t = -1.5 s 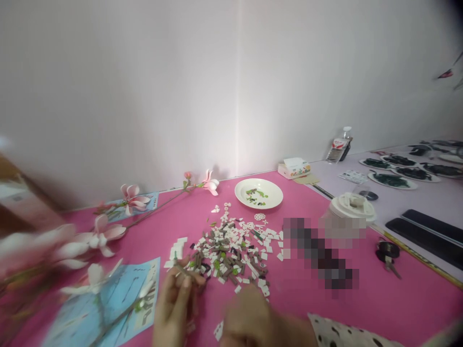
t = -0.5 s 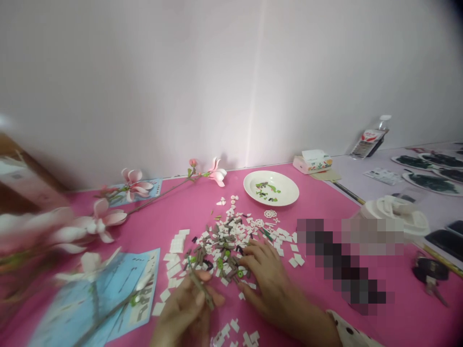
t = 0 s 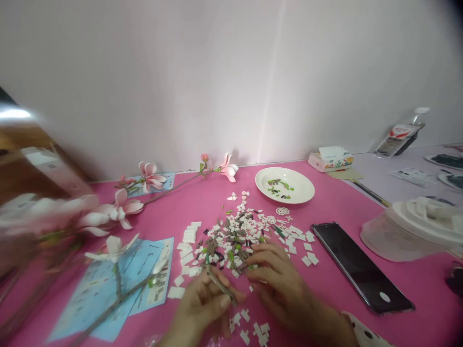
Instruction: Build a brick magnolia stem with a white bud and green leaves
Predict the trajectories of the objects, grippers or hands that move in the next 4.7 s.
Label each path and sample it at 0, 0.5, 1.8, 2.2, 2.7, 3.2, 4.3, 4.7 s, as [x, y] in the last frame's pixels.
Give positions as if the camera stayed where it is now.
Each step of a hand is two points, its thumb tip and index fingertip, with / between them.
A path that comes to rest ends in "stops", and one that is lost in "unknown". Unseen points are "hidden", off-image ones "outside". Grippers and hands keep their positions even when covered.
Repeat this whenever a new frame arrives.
brown brick stem with white bud: [219, 281] [212, 272] [213, 274] [212, 276] [212, 280] [214, 283] [208, 278] [207, 281]
left hand: [233, 295]/[226, 285] [220, 277]/[221, 269] [220, 275]/[217, 264] [218, 281]/[218, 271] [221, 277]/[220, 280] [220, 274]/[219, 283] [212, 270]/[213, 272] [210, 267]/[211, 272]
right hand: [260, 281]/[248, 280] [260, 267]/[250, 260] [255, 272]/[247, 263] [256, 271]/[247, 264] [256, 271]/[248, 263] [256, 271]/[248, 263] [257, 267]/[246, 256] [256, 267]/[245, 253]

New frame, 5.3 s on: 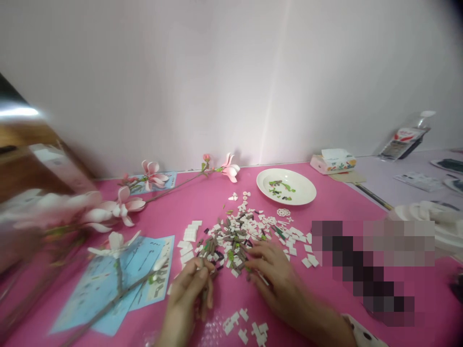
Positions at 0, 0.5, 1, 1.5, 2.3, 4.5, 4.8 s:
brown brick stem with white bud: [203, 276] [203, 276] [202, 275] [202, 274] hidden [236, 311] [237, 314]
left hand: [210, 263]/[211, 269] [207, 262]/[212, 269] [206, 261]/[209, 267] [206, 261]/[211, 258] [213, 267]/[222, 257] [234, 309]/[236, 321] [231, 317]/[233, 317]
right hand: [257, 270]/[245, 269] [257, 271]/[243, 270] [257, 275]/[240, 262] [257, 274]/[242, 266] [259, 239]/[251, 235] [252, 313]/[253, 302] [249, 321]/[250, 310]

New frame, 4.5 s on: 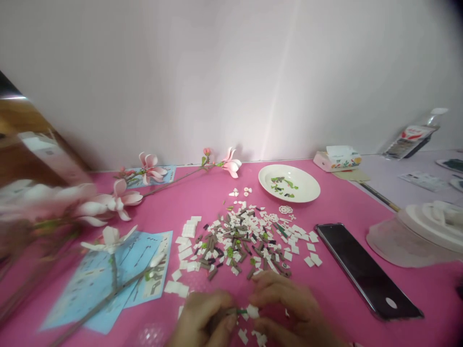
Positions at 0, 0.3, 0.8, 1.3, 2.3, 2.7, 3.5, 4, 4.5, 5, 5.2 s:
left hand: [235, 310]/[236, 321] [231, 317]/[233, 317] [232, 321]/[236, 315] [230, 318]/[235, 315] [234, 313]/[241, 308] [236, 312]/[245, 308] [238, 314]/[244, 319] [237, 318]/[242, 327] stops
right hand: [255, 318]/[257, 305] [252, 326]/[253, 313] [252, 321]/[254, 314] [253, 314]/[256, 308] [256, 310]/[253, 305] [255, 312]/[255, 305] [252, 319]/[257, 318] [250, 320]/[255, 317] [250, 319]/[255, 315] [251, 324]/[255, 319] [251, 321]/[256, 321]

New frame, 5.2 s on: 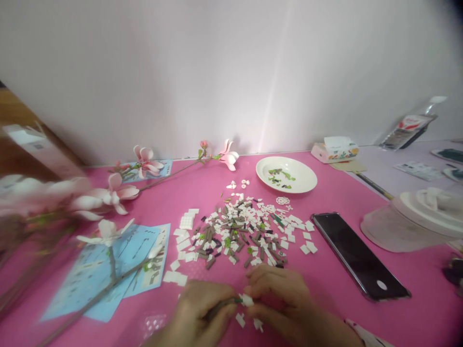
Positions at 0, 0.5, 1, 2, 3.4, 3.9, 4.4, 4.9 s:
brown brick stem with white bud: [231, 301] [232, 304] [233, 303] [235, 308] [236, 311] stops
left hand: [234, 302]/[239, 310] [235, 307]/[238, 317] [234, 304]/[237, 311] [238, 311]/[242, 324] [240, 311]/[243, 319] [241, 314]/[249, 321] [238, 316]/[248, 314] [231, 319]/[240, 310]
right hand: [247, 305]/[252, 305] [246, 309]/[252, 306] [251, 312]/[251, 306] [249, 310]/[245, 314] [246, 317]/[248, 317] [252, 314]/[256, 312] [251, 319]/[252, 312] [250, 321]/[252, 317]

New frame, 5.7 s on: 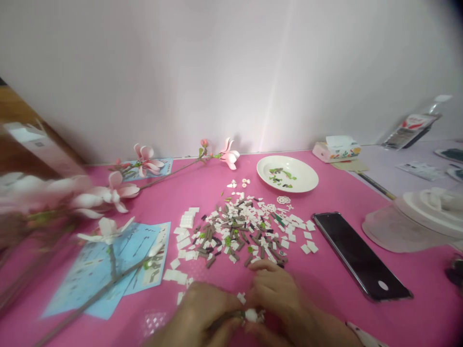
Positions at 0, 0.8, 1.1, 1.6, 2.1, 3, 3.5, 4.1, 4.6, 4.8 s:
brown brick stem with white bud: [237, 314] [237, 313] [237, 314] [235, 313] [235, 311] [236, 299] [236, 303] [238, 308] [239, 309] [237, 304]
left hand: [235, 322]/[247, 314] [233, 319]/[245, 309] [233, 323]/[245, 309] [232, 320]/[244, 312] [234, 312]/[245, 312] [233, 301]/[244, 305] [233, 308]/[241, 307] [236, 309]/[242, 310] [237, 314]/[244, 311] [232, 310]/[237, 311]
right hand: [249, 318]/[251, 319] [254, 320]/[248, 310] [251, 314]/[250, 315] [251, 315]/[255, 319] [252, 315]/[254, 312] [247, 309]/[252, 308] [250, 312]/[254, 304] [250, 315]/[257, 314] [248, 309]/[259, 317] [252, 315]/[253, 304]

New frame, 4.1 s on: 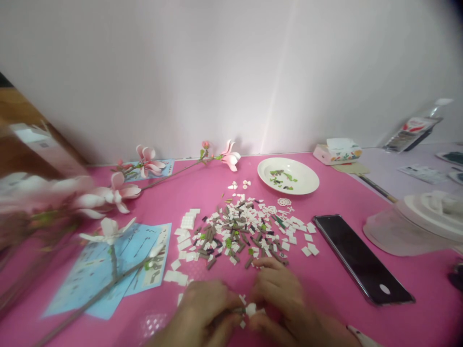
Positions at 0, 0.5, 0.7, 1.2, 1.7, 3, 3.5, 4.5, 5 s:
right hand: [250, 317]/[257, 316] [249, 311]/[260, 319] [253, 317]/[253, 305] [251, 312]/[255, 316] [252, 310]/[258, 319] [251, 321]/[254, 311] [250, 319]/[254, 312] [249, 316]/[256, 321] [250, 307]/[251, 314]

